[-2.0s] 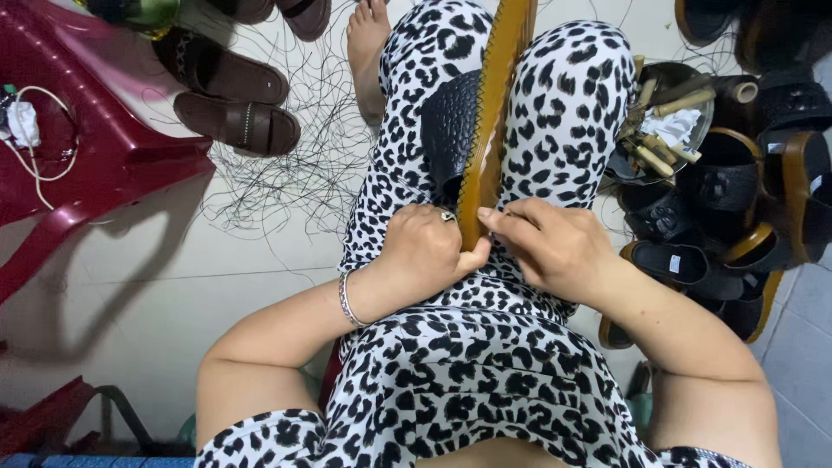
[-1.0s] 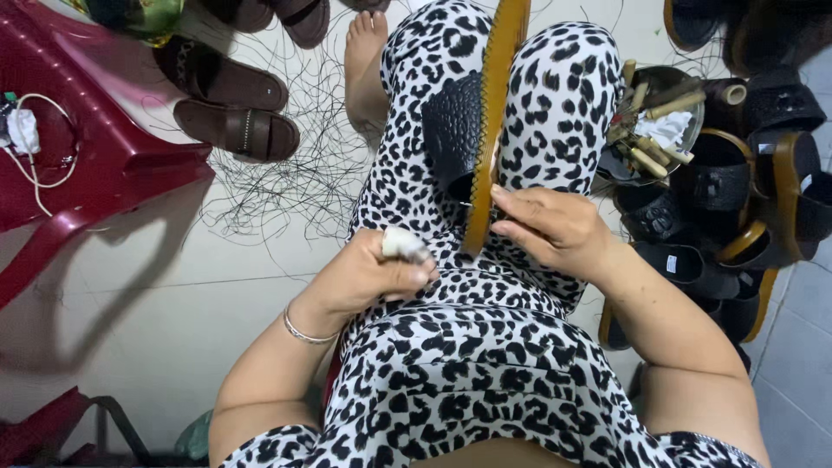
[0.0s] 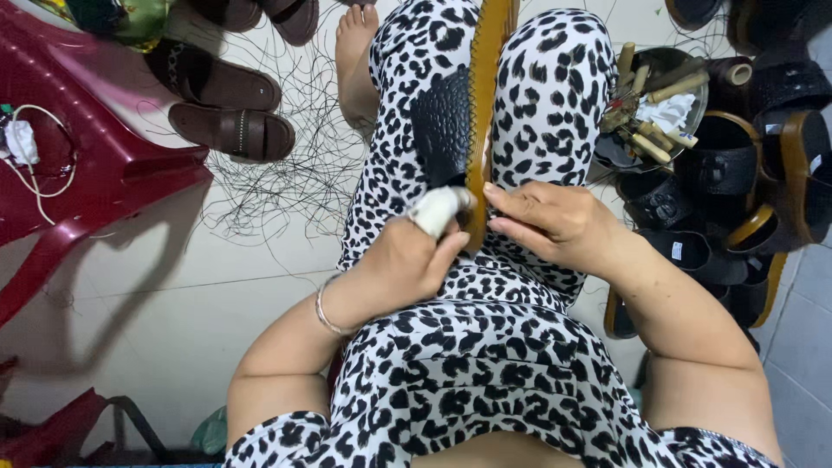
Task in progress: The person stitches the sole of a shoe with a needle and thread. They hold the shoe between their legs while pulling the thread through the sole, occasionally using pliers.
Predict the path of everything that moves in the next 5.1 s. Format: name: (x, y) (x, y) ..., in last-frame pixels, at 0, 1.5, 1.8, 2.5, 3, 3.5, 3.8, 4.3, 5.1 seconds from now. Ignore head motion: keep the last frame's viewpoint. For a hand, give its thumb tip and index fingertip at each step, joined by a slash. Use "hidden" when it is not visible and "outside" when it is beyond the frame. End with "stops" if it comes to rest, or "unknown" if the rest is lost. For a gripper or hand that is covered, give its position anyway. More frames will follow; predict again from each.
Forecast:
black slide sandal with tan sole: (468, 124) (480, 124) (481, 95) (479, 99) (484, 102) (482, 104) stops
wooden-handled stitching awl: (498, 208) (574, 263) (596, 243) hidden hidden (563, 205) (566, 201) (551, 240) hidden
black stitching thread: hidden hidden hidden hidden hidden (531, 200) (532, 198) (524, 229) (580, 257)
left hand: (462, 231)/(470, 201) (502, 232)/(484, 136) (508, 217)/(489, 118) (501, 206)/(489, 115) (517, 211)/(480, 116) (521, 218)/(486, 123) stops
right hand: (495, 217)/(481, 189) (582, 272)/(553, 235) (601, 256)/(581, 214) outside/(777, 298) (611, 207)/(618, 174) (547, 201)/(545, 188) (580, 205)/(573, 208) (545, 251)/(533, 248) (641, 295)/(628, 268)

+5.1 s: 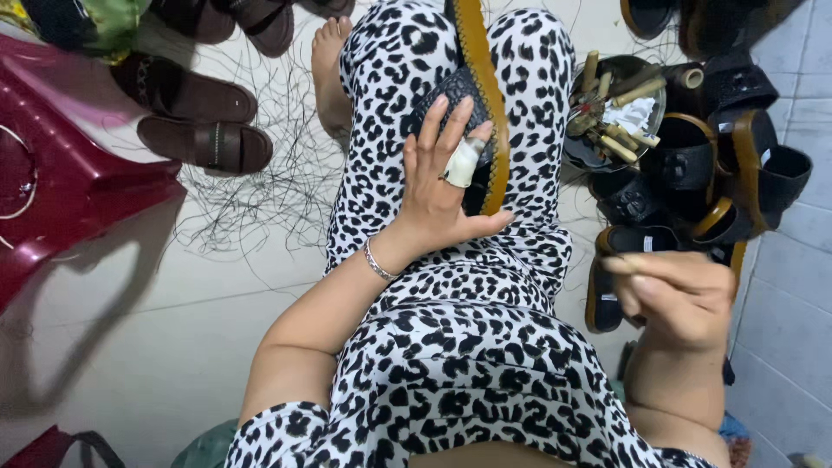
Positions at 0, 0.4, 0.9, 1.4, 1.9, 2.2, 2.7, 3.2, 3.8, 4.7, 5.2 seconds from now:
black slide sandal with tan sole: (476, 107) (476, 107) (477, 106) (482, 107) (481, 103) (484, 105) (483, 89) (480, 78) (479, 81) (407, 217) (472, 219)
red-handled thread snips: hidden hidden hidden hidden (585, 108) (585, 108) (585, 108) (580, 110) (593, 109) (623, 168) (629, 164)
wooden-handled stitching awl: hidden hidden hidden hidden (568, 217) (544, 232) hidden hidden hidden (584, 212) (586, 229)
black stitching thread: (578, 247) (610, 252) (624, 238) (581, 222) (535, 203) (524, 225) hidden hidden hidden hidden hidden
left hand: (516, 214)/(488, 121) (517, 213)/(489, 121) (519, 210)/(489, 120) (520, 210)/(498, 128) (520, 209)/(495, 126) (517, 216)/(504, 131) (524, 189)/(514, 192) (538, 187)/(521, 192) (538, 189)/(527, 190) (487, 226)/(492, 244) (585, 187)/(591, 201)
right hand: (639, 279)/(625, 254) (679, 277)/(654, 238) (718, 275)/(695, 235) (721, 180)/(738, 159) (564, 221)/(530, 221) (577, 239)/(561, 281) (781, 196)/(762, 191) (584, 114)/(586, 117) (579, 114)/(591, 110) (623, 149)/(621, 160) (603, 165)/(616, 158)

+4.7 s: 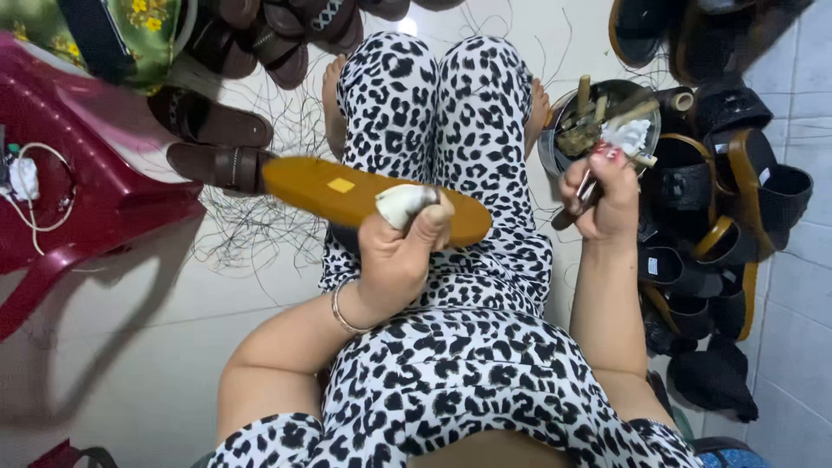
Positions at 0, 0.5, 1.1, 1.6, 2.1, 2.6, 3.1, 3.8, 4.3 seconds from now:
black slide sandal with tan sole: (370, 202) (430, 205) (430, 205) (430, 205) (430, 205) (430, 205) (445, 212) (419, 213) (431, 214)
red-handled thread snips: (593, 172) (592, 165) (549, 195) (538, 222) (531, 217) (545, 206) (478, 218) (389, 206) (373, 192)
wooden-handled stitching awl: (564, 218) (562, 231) (565, 240) (568, 247) (552, 245) (536, 242) (519, 239) (405, 228) (388, 207)
black stitching thread: hidden hidden (482, 217) (456, 215) (457, 223) hidden hidden (360, 193) (362, 179)
left hand: (443, 211)/(450, 229) (536, 177)/(543, 191) (414, 188)/(426, 194) (367, 189)/(383, 196) (399, 214)/(413, 221) (282, 195)/(280, 182) (399, 192)/(392, 193) (340, 184)/(346, 186) (348, 176)/(352, 177)
right hand: (597, 157)/(596, 167) (573, 169)/(586, 163) (548, 210)/(546, 182) (528, 228)/(550, 206) (521, 222)/(541, 207) (546, 209)/(544, 199) (473, 229)/(487, 199) (397, 206)/(398, 190) (390, 186)/(394, 177)

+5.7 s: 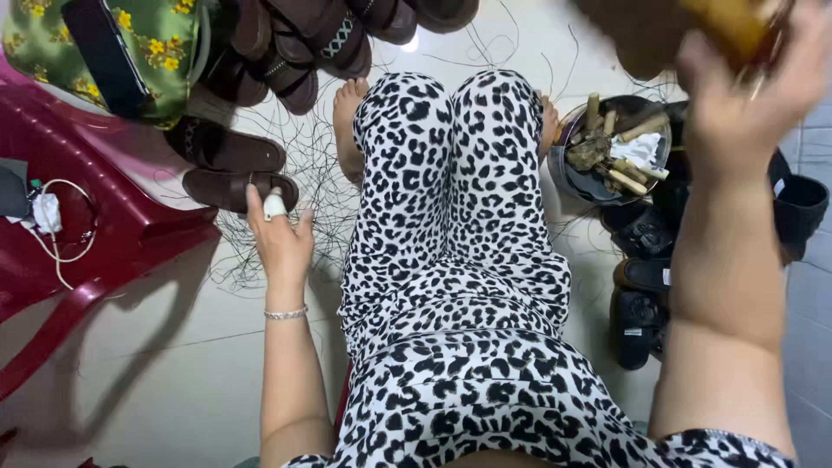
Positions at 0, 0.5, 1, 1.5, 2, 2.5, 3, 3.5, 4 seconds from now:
black slide sandal with tan sole: hidden hidden (440, 93) (440, 93) (439, 99) (457, 97) outside (493, 180) (519, 242)
red-handled thread snips: (767, 52) (647, 108) (612, 169) hidden hidden hidden hidden hidden hidden
left hand: (309, 211)/(275, 191) (380, 206)/(349, 175) (441, 198)/(439, 169) (432, 196)/(429, 172) (393, 197)/(410, 183) (410, 205)/(401, 185) (430, 213)/(416, 184) (471, 253)/(460, 203) (450, 253)/(450, 211)
right hand: (668, 77)/(724, 71) (632, 102)/(635, 108) (603, 164)/(607, 169) (543, 109)/(541, 96) (443, 119)/(452, 106) (476, 124)/(482, 129) outside (607, 146)/(602, 127) (606, 149)/(606, 110)

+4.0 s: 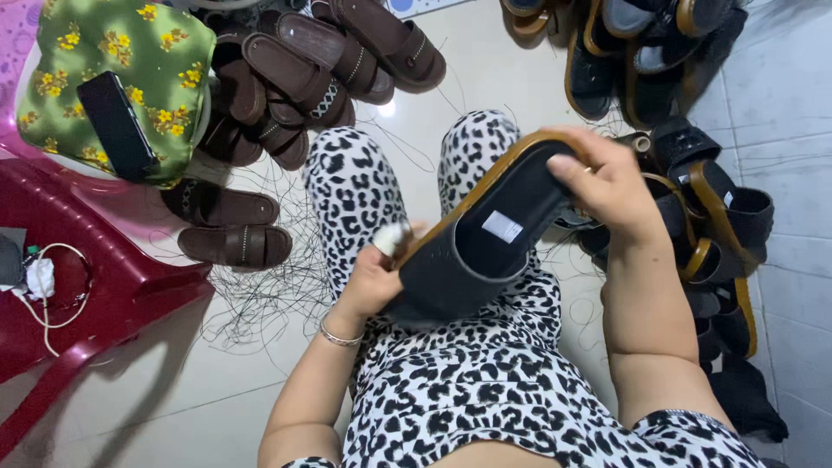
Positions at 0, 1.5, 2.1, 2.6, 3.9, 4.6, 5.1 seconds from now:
black slide sandal with tan sole: (484, 234) (450, 188) (443, 213) (445, 211) (449, 193) (450, 195) (453, 200)
wooden-handled stitching awl: hidden hidden hidden (486, 201) (469, 181) (471, 188) (544, 186)
left hand: (429, 262)/(426, 225) (260, 245)/(273, 249) (152, 233)/(143, 231) (462, 222)/(438, 145) (462, 198)/(446, 181) (447, 209)/(449, 189) (451, 203)/(440, 195)
right hand: (551, 157)/(546, 126) (464, 193)/(485, 132) (459, 204)/(472, 146) (493, 214)/(470, 183) (472, 185)/(462, 163) (471, 195)/(463, 173) (536, 204)/(516, 170)

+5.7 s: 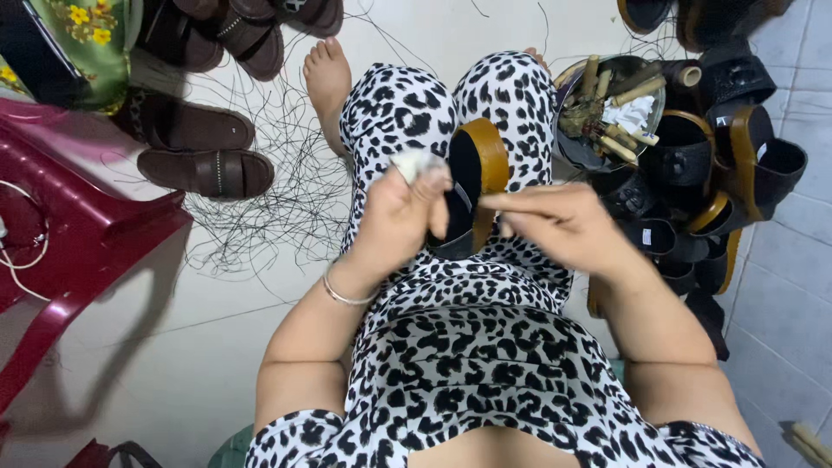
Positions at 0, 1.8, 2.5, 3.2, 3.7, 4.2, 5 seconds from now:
black slide sandal with tan sole: (468, 191) (468, 191) (473, 183) (475, 178) (487, 176) (478, 183) (479, 167)
wooden-handled stitching awl: (507, 216) (572, 153) (551, 177) (502, 165) (513, 178) (562, 204) (486, 215)
left hand: (439, 169)/(449, 188) (226, 136)/(244, 152) (496, 201)/(480, 103) (481, 189)/(459, 181) (489, 196)/(487, 192) (473, 186)/(456, 190) (462, 206)/(480, 159)
right hand: (508, 216)/(486, 207) (562, 170)/(562, 105) (552, 192)/(516, 160) (503, 172)/(511, 150) (522, 184)/(514, 167) (561, 192)/(547, 197) (481, 205)/(467, 195)

